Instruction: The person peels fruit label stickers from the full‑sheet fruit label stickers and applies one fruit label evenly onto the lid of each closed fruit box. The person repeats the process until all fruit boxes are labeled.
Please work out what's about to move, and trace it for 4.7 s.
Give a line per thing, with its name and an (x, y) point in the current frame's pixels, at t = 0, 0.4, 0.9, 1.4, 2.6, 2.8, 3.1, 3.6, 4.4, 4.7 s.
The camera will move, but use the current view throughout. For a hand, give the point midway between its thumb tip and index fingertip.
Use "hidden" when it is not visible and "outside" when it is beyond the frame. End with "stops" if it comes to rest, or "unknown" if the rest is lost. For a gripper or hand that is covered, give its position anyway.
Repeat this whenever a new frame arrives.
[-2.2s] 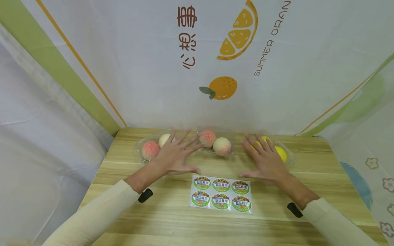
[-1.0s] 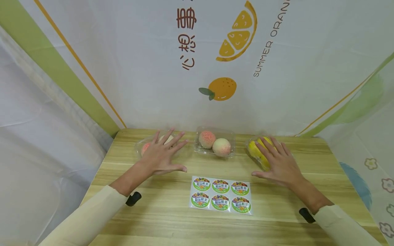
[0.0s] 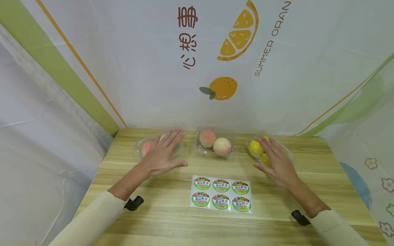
left hand: (183, 147) (189, 144) (197, 150) (196, 156) (194, 149) (194, 149) (193, 148) (194, 148) (193, 152) (194, 154)
right hand: (254, 151) (248, 148) (241, 148) (238, 151) (234, 148) (233, 148) (233, 148) (232, 149) stops

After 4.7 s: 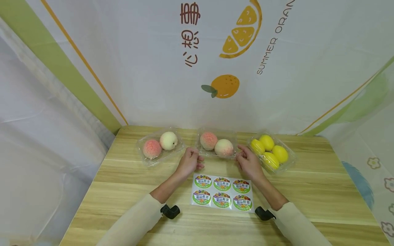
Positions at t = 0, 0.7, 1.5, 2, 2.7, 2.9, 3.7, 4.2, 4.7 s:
clear plastic box with two peaches: (217, 144) (218, 147) (220, 154) (222, 157) stops
left hand: (195, 152) (196, 159) (196, 166) (196, 169) (196, 173) (196, 173) (192, 171) (195, 178) (197, 184)
right hand: (235, 150) (237, 153) (241, 160) (242, 163) (242, 166) (242, 166) (246, 168) (245, 177) (246, 178)

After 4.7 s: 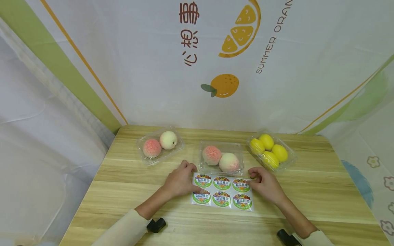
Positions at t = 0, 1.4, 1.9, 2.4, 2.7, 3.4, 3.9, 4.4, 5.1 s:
sheet of round fruit labels: (222, 191) (220, 194) (219, 194) (220, 198) (222, 200) (224, 199) (223, 196) (222, 191) (219, 187)
round fruit label sticker: (203, 180) (201, 182) (200, 182) (201, 186) (202, 188) (205, 184) (207, 180) (208, 173) (209, 167)
left hand: (197, 183) (196, 186) (197, 188) (196, 191) (198, 194) (202, 193) (203, 189) (204, 181) (204, 174)
right hand: (246, 178) (242, 168) stops

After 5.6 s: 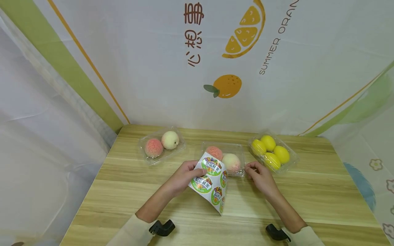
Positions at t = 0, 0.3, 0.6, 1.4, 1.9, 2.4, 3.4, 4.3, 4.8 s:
round fruit label sticker: (211, 166) (213, 166) (214, 166) (217, 168) (219, 170) stops
left hand: (205, 172) (206, 172) (207, 172) (211, 172) (213, 174) (214, 175) (214, 174) (214, 177) (214, 177)
right hand: (242, 168) (243, 168) (243, 167) (239, 160) (223, 166) (217, 167) stops

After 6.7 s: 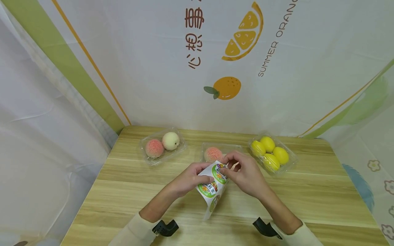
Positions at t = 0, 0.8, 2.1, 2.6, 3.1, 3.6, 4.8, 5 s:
left hand: (214, 178) (212, 176) (211, 171) stops

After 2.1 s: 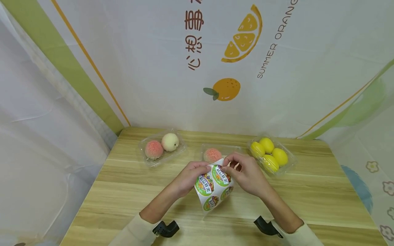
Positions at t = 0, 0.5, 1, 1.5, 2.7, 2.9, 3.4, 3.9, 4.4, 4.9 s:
right hand: (220, 170) (219, 170) (219, 170) (221, 169) (223, 167) (223, 168) (223, 168) (223, 166) (224, 165) (226, 163)

